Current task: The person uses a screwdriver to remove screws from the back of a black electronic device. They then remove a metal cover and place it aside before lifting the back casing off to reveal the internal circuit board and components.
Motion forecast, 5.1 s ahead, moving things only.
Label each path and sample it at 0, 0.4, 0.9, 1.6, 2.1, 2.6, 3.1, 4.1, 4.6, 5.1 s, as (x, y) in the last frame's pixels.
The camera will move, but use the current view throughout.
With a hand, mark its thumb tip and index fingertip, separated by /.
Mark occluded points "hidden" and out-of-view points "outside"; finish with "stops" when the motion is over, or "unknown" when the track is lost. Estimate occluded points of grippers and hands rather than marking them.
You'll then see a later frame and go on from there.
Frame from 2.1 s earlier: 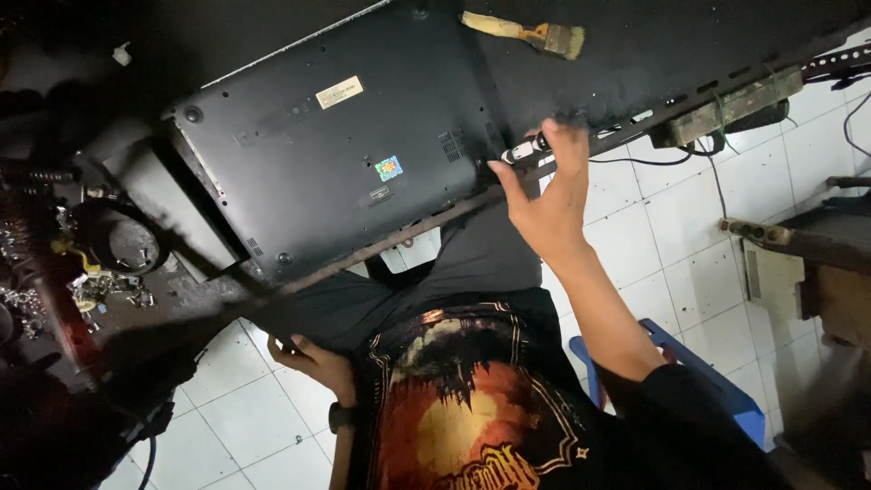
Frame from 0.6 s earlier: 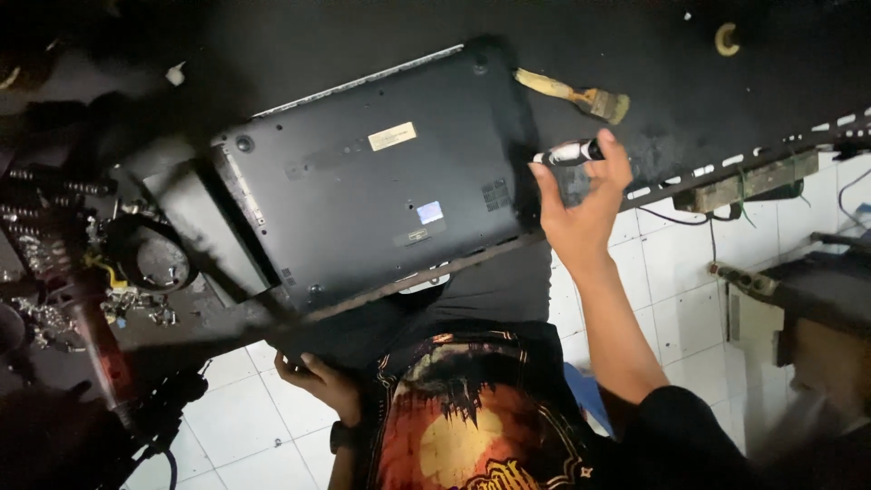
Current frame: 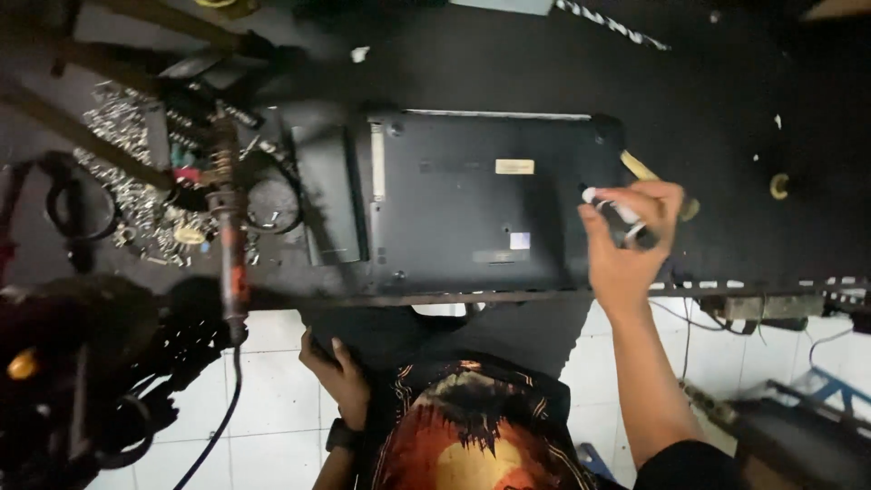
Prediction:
black and white screwdriver: (616, 216) (415, 213) (382, 215) (411, 218) (575, 127) (676, 94) outside outside outside outside
black laptop back cover: (497, 201) (497, 201) (497, 201) (533, 219) (534, 214) (550, 186) (698, 24) outside outside outside
left hand: (332, 342)/(308, 332) (327, 345)/(303, 332) (327, 348)/(304, 338) (362, 350)/(356, 332) (461, 306)/(439, 349) (428, 281)/(430, 299) (402, 329)/(429, 321) (303, 332)/(308, 334) stops
right hand: (586, 199)/(597, 197) (395, 211)/(396, 206) (386, 193)/(362, 207) (403, 189)/(390, 209) (552, 119)/(553, 123) (603, 128)/(654, 103) outside outside outside outside

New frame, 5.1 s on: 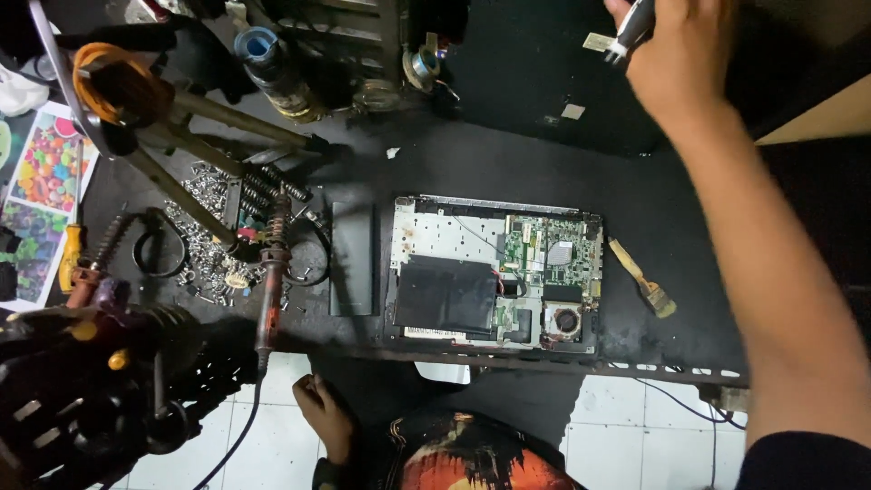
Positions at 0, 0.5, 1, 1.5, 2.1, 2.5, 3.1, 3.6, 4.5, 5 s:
black and white screwdriver: (631, 27) (469, 128) (463, 137) (574, 244) (654, 339) (634, 330) (621, 315) (607, 307) stops
black laptop back cover: (565, 71) (557, 130) stops
right hand: (609, 0)/outside (445, 127)/(463, 108) (439, 139)/(461, 136) (568, 233)/(573, 220) (656, 316)/(664, 305) (635, 309)/(638, 291) (646, 334)/(616, 291) (637, 317)/(617, 286) (516, 279)/(524, 275) (518, 277)/(525, 277)

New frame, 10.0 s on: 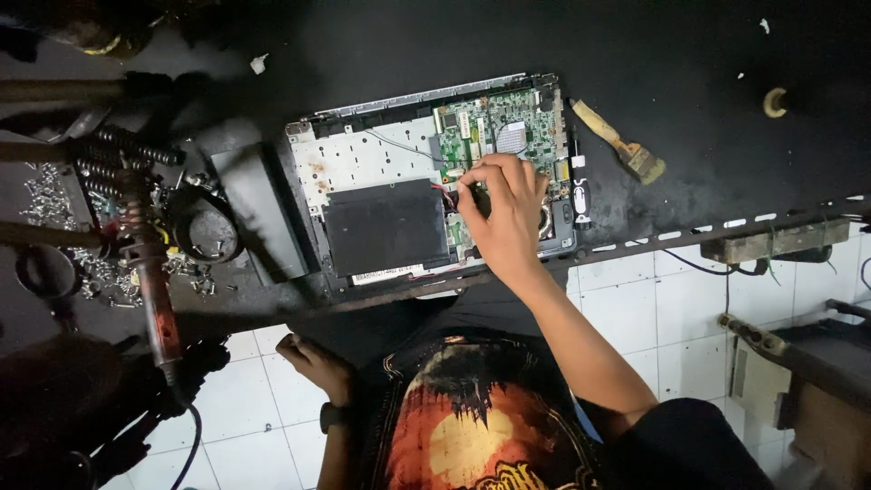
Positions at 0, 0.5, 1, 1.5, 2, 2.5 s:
flat black laptop battery: (385, 226) (385, 226) (385, 226) (387, 233) (440, 305) (477, 315)
left hand: (296, 342)/(301, 339) (295, 341)/(301, 340) (294, 341)/(294, 336) (293, 346)/(295, 346) (412, 377)/(410, 343) (449, 337)/(453, 359)
right hand: (461, 187)/(466, 183) (460, 189)/(467, 190) (438, 203)/(448, 200) (394, 221)/(402, 203) (455, 310)/(458, 304) (566, 210)/(550, 219)

